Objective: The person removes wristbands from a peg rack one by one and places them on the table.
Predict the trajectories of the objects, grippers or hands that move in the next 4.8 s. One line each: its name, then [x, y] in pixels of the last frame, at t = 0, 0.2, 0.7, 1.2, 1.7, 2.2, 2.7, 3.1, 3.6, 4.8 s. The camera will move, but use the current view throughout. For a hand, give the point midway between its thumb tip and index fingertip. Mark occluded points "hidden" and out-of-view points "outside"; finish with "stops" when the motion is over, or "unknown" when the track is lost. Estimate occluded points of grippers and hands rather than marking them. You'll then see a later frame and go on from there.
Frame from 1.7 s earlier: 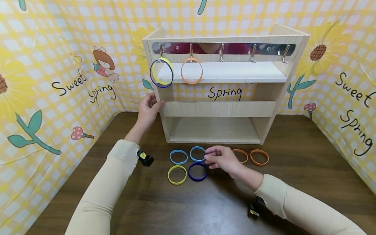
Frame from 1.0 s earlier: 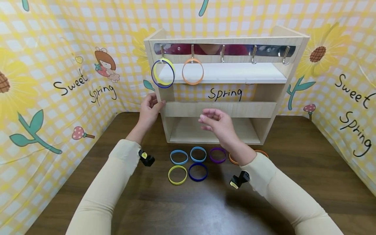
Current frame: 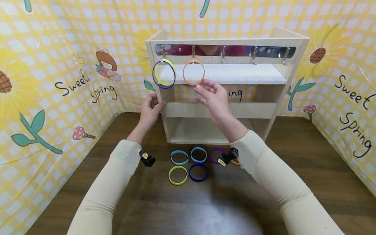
orange wristband: [194, 72] [194, 72] [193, 72] [193, 69] [195, 73] [202, 91] [207, 103] [209, 118] [212, 131] [217, 157]
right hand: [193, 84] [193, 82] [193, 79] [195, 76] [199, 80] [205, 94] [210, 105] [212, 119] [214, 131] [219, 155]

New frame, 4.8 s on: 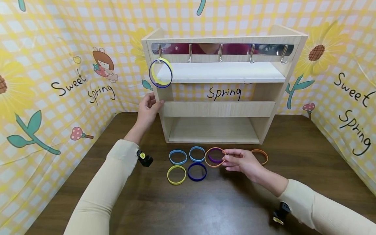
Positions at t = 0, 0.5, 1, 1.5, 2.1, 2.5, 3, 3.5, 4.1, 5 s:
orange wristband: [216, 157] [216, 166] [217, 171] stops
right hand: [217, 155] [219, 162] [219, 166] [219, 168] [218, 169] [218, 169] [219, 164] [211, 149] [197, 127] [172, 91]

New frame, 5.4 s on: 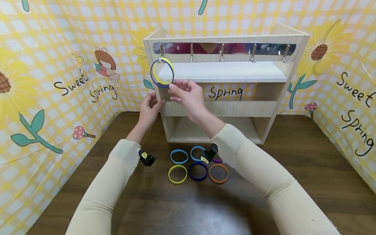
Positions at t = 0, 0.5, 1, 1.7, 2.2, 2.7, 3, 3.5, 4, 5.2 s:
dark blue wristband: [162, 73] [162, 73] [163, 71] [161, 65] [166, 68] [178, 75] [188, 85] [207, 100] [221, 118] [241, 154]
right hand: [166, 84] [164, 81] [166, 78] [165, 72] [170, 74] [184, 80] [193, 87] [211, 99] [225, 116] [241, 152]

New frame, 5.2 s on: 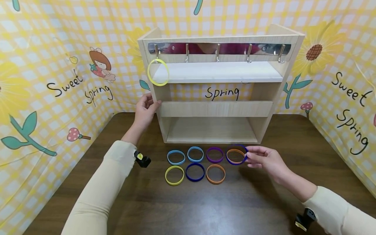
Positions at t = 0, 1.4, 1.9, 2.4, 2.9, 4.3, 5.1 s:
dark blue wristband: [237, 155] [237, 175] stops
right hand: [238, 152] [238, 170] [237, 170] [237, 170] [238, 170] [212, 133] [186, 104]

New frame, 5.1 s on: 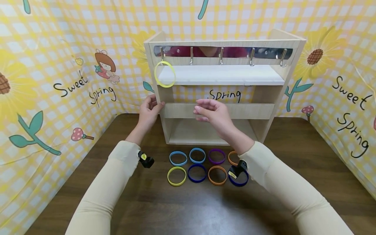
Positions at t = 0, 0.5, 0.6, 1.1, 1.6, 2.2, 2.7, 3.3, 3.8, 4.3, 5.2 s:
yellow wristband: [165, 74] [165, 74] [165, 74] [165, 74] [165, 74] [164, 74] [164, 72] [165, 72] [179, 88] [199, 100] [228, 124]
right hand: [190, 105] [176, 94] [174, 92] [168, 86] [164, 85] [165, 83] [167, 80] [169, 80] [183, 93] [203, 104] [231, 125]

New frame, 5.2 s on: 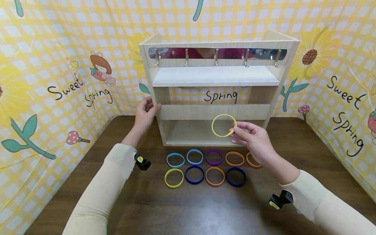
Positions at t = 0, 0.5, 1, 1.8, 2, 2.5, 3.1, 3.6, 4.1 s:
yellow wristband: [224, 125] [240, 136] [250, 145] [261, 161] [262, 165] [262, 174] [261, 179] stops
right hand: [227, 126] [241, 136] [251, 145] [262, 160] [263, 164] [264, 171] [261, 177] stops

